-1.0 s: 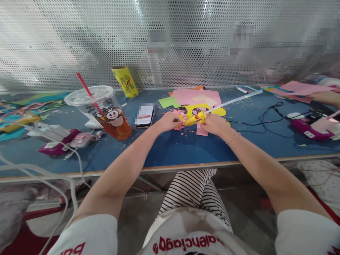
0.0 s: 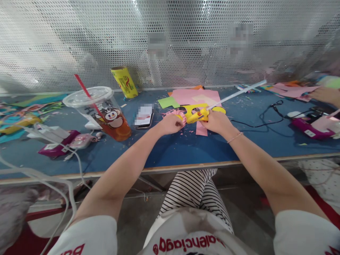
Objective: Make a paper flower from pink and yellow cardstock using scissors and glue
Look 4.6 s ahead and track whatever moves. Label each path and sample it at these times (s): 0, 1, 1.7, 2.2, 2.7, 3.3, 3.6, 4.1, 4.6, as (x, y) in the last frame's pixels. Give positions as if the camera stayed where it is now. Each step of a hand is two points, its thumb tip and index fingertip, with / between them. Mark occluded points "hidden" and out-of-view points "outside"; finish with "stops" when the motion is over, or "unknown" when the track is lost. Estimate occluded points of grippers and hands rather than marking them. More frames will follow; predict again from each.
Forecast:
yellow hot glue gun: (200, 115) (209, 106) (211, 105) (211, 105) (210, 105) (200, 113) (199, 116) stops
left hand: (181, 128)/(182, 130) (178, 129)/(179, 130) (181, 126)/(179, 125) (182, 122)/(181, 124) (176, 125)/(175, 127) (183, 124)/(181, 126) stops
right hand: (201, 120)/(206, 113) (208, 113)/(213, 108) (209, 112)/(214, 107) (208, 113)/(213, 108) (209, 113)/(212, 108) (201, 120)/(205, 114) (202, 121)/(205, 117) (202, 122)/(202, 118) (203, 122)/(203, 119)

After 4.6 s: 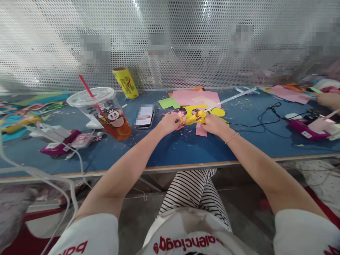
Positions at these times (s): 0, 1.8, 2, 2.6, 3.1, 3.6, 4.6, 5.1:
yellow hot glue gun: (198, 118) (209, 108) (209, 107) (210, 107) (209, 107) (209, 107) (203, 116) (197, 120)
pink and yellow paper flower: (178, 120) hidden (178, 119) (179, 114) (186, 121) (184, 120) (183, 122) (183, 123)
right hand: (203, 123)/(203, 120) (207, 114)/(212, 109) (206, 114)/(211, 109) (207, 114)/(213, 108) (207, 114)/(212, 108) (206, 114)/(212, 109) (204, 122)/(206, 116) (201, 124)/(202, 113)

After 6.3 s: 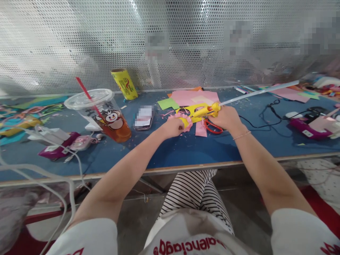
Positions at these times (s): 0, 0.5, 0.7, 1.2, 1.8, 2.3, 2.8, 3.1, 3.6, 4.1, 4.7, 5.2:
yellow hot glue gun: (208, 110) (211, 107) (211, 108) (210, 109) (209, 109) (208, 112) (208, 112) (208, 111) (205, 113) (203, 115) (204, 114) (205, 111)
left hand: (181, 131)/(183, 133) (173, 107)/(178, 109) (166, 107)/(170, 104) (188, 124)/(181, 114) (187, 126)/(180, 115) (186, 126)/(184, 116) (186, 127)/(183, 116) (188, 125)/(181, 116) (187, 125)/(185, 117) (185, 125)/(185, 119) (190, 123)/(181, 114) (190, 124)/(182, 113)
right hand: (207, 115)/(214, 111) (207, 114)/(215, 110) (207, 114)/(214, 110) (206, 115)/(213, 110) (206, 115)/(213, 111) (208, 118)/(212, 114) (209, 118)/(212, 113) (209, 118)/(212, 114) (207, 120)/(208, 116) (209, 121)/(207, 115) (208, 119)/(209, 112) (207, 117)/(212, 109)

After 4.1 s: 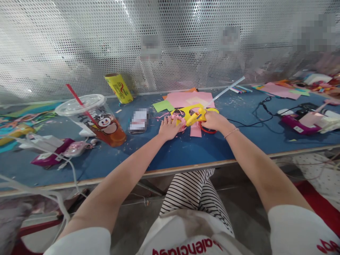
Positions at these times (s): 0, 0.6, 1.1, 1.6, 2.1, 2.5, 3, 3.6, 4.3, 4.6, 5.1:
left hand: (180, 127)/(180, 121) (185, 124)/(175, 115) (185, 125)/(177, 115) (186, 125)/(178, 114) (184, 125)/(181, 115) (185, 125)/(180, 115) (185, 125)/(184, 117) (183, 124)/(183, 118) (184, 125)/(185, 121) stops
right hand: (203, 122)/(202, 116) (203, 120)/(203, 113) (201, 117)/(206, 110) (199, 118)/(203, 110) (199, 118)/(203, 110) (200, 119)/(202, 115) (201, 119)/(203, 116) (201, 117)/(206, 110) stops

